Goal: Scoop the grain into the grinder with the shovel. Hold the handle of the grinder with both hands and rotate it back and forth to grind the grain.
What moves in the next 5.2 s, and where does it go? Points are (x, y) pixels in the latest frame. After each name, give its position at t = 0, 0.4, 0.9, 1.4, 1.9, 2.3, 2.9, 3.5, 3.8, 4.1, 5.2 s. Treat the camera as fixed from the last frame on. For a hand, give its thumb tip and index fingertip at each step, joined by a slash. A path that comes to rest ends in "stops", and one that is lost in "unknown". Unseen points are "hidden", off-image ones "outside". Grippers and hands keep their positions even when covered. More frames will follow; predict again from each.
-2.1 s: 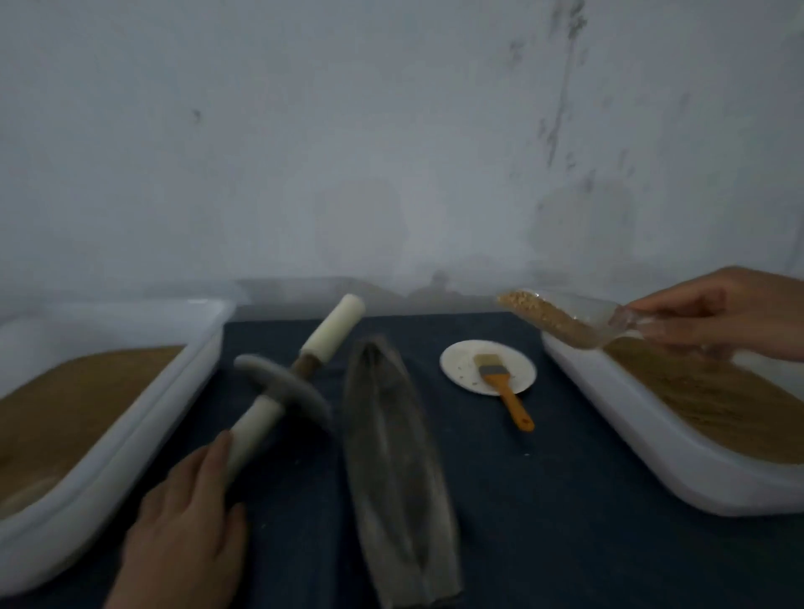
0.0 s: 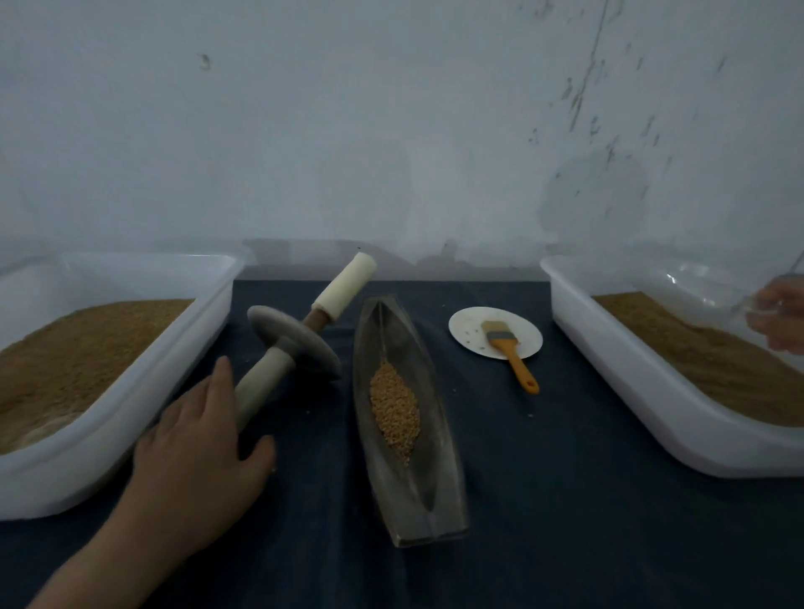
metal grinding wheel with white handles: (294, 342) (297, 340) (340, 345) (389, 351) (397, 373) (397, 356) (400, 375) (397, 386) (395, 361) (396, 370) (385, 338)
left hand: (273, 429)/(220, 349) (298, 392)/(267, 376) unknown

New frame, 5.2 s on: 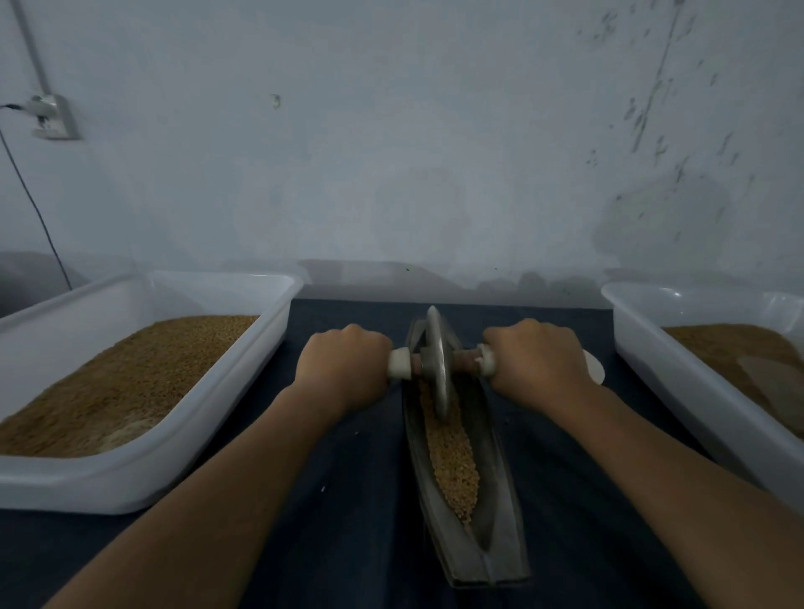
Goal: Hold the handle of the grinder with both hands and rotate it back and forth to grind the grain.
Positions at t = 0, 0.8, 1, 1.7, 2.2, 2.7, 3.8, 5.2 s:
metal grinding wheel with white handles: (437, 363) (445, 389) (460, 424) (447, 392) (460, 422) (466, 428) (450, 391) (446, 376)
left hand: (387, 373)/(379, 366) (385, 398)/(378, 388) (388, 417)/(375, 406) (390, 394)/(381, 388) (387, 419)/(375, 409) (391, 428)/(380, 412) (395, 396)/(387, 388) (390, 379)/(391, 374)
right hand: (489, 368)/(498, 360) (505, 400)/(520, 395) (521, 431)/(534, 426) (506, 400)/(522, 398) (520, 427)/(537, 422) (521, 442)/(541, 438) (502, 405)/(522, 402) (495, 385)/(511, 381)

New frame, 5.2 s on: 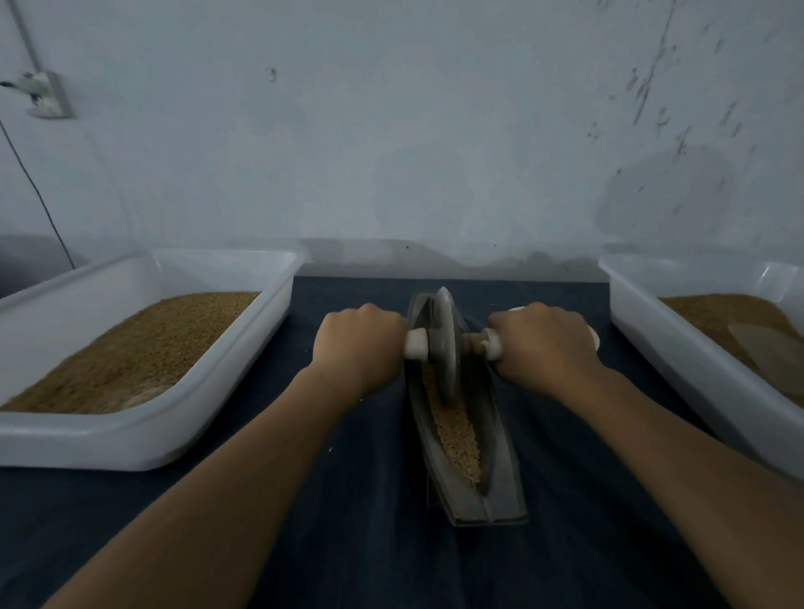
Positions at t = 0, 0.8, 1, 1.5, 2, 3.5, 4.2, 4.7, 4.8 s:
metal grinding wheel with white handles: (446, 344) (461, 380) (460, 380) (471, 390) (450, 348) (462, 384) (454, 373) stops
left hand: (392, 348)/(393, 343) (387, 383)/(387, 380) (391, 378)/(390, 373) (387, 396)/(390, 384) (393, 356)/(390, 349) (381, 394)/(373, 386) (387, 374)/(380, 370) (386, 381)/(378, 375) (386, 374)/(381, 367)
right hand: (493, 352)/(509, 347) (518, 391)/(541, 387) (517, 386)/(539, 384) (521, 403)/(542, 400) (498, 358)/(523, 354) (529, 393)/(552, 390) (513, 369)/(537, 370) (520, 379)/(546, 378) (516, 373)/(541, 372)

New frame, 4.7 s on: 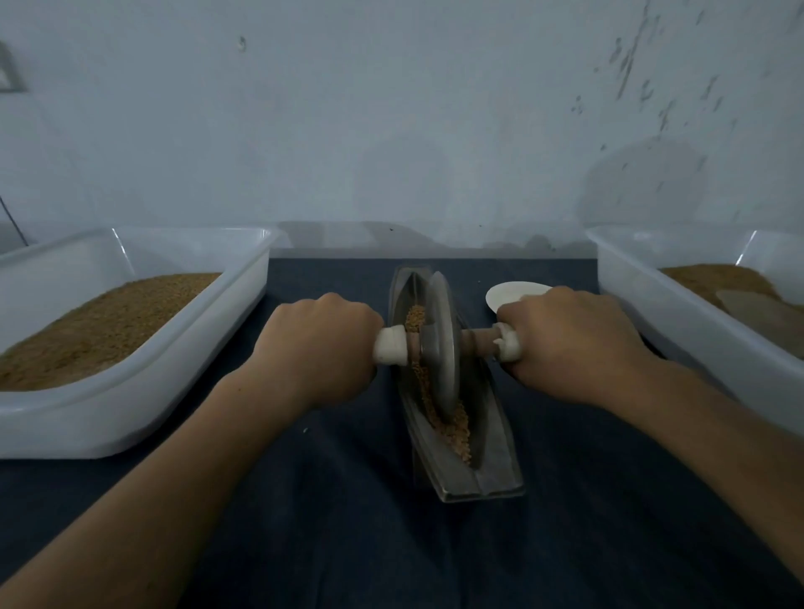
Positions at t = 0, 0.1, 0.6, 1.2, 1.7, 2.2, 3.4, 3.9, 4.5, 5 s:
metal grinding wheel with white handles: (441, 344) (440, 346) (452, 358) (454, 361) (439, 340) (429, 314) (442, 349) (435, 316) (437, 334) (428, 304)
left hand: (368, 356)/(359, 349) (368, 348)/(362, 341) (368, 366)/(357, 357) (363, 374)/(359, 357) (370, 353)/(360, 344) (366, 325)/(362, 319) (365, 360)/(354, 350) (372, 323)/(366, 317) (371, 346)/(362, 337) (369, 301)/(364, 301)
right hand: (509, 348)/(537, 344) (505, 343)/(531, 339) (516, 360)/(542, 359) (517, 364)/(548, 361) (503, 344)/(528, 338) (487, 314)/(506, 312) (503, 355)/(523, 350) (490, 330)/(513, 326) (491, 346)/(514, 338) (475, 308)/(483, 301)

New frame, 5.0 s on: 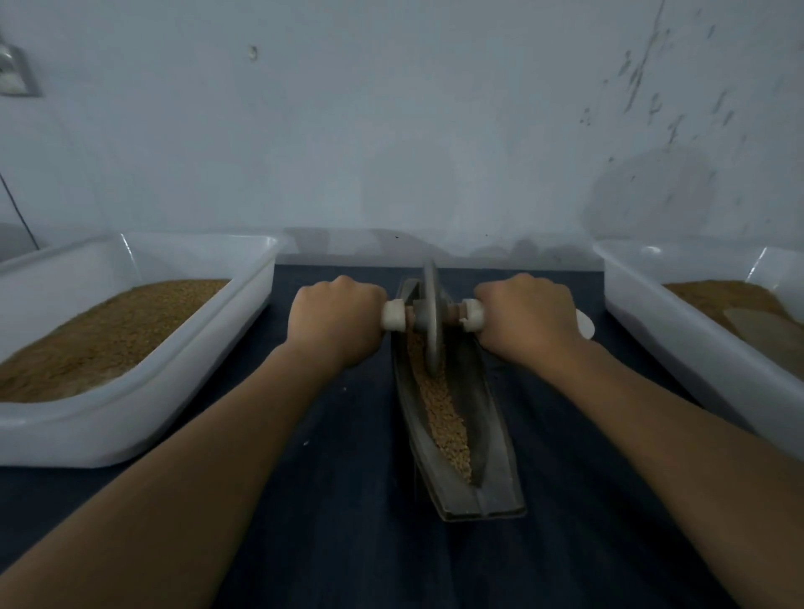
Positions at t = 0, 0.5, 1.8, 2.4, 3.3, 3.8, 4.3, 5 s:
metal grinding wheel with white handles: (432, 316) (438, 331) (432, 323) (432, 332) (434, 325) (428, 308) (435, 342) (433, 323)
left hand: (374, 312)/(368, 313) (377, 332)/(373, 326) (378, 325)/(377, 321) (371, 340)/(368, 335) (377, 337)/(371, 329) (377, 314)/(373, 307) (376, 342)/(369, 337) (378, 332)/(373, 327)
right hand: (479, 322)/(487, 316) (486, 339)/(500, 335) (485, 338)/(500, 335) (489, 339)/(505, 334) (486, 340)/(499, 338) (476, 320)/(485, 315) (490, 343)/(509, 338) (484, 330)/(502, 330)

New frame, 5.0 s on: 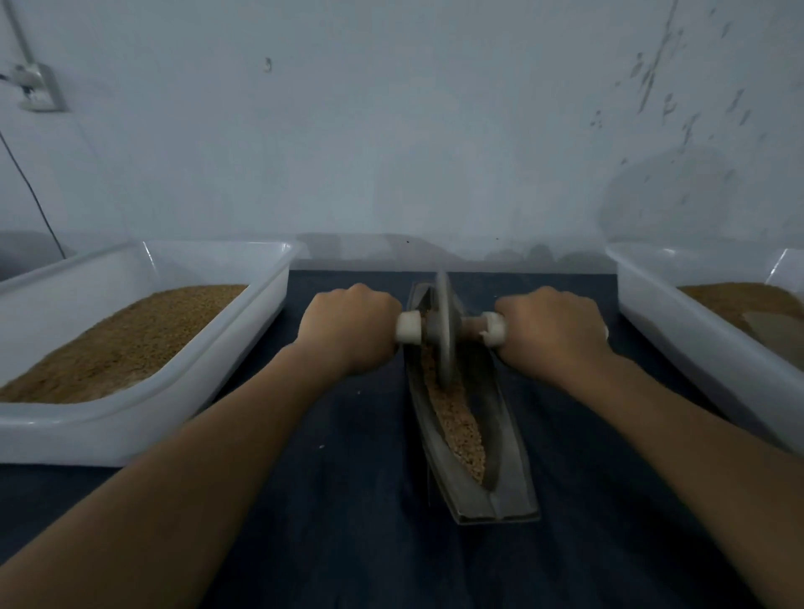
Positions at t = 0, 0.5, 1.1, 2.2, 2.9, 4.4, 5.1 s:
metal grinding wheel with white handles: (445, 328) (464, 374) (463, 368) (461, 356) (451, 347) (452, 351) (449, 335)
left hand: (390, 336)/(385, 331) (387, 376)/(379, 365) (388, 368)/(377, 364) (389, 356)/(386, 346) (384, 359)/(376, 350) (382, 353)/(376, 350) (384, 334)/(379, 329)
right hand: (496, 335)/(514, 334) (527, 380)/(554, 375) (523, 376)/(549, 371) (514, 366)/(540, 364) (514, 362)/(538, 357) (519, 361)/(541, 357) (500, 341)/(520, 337)

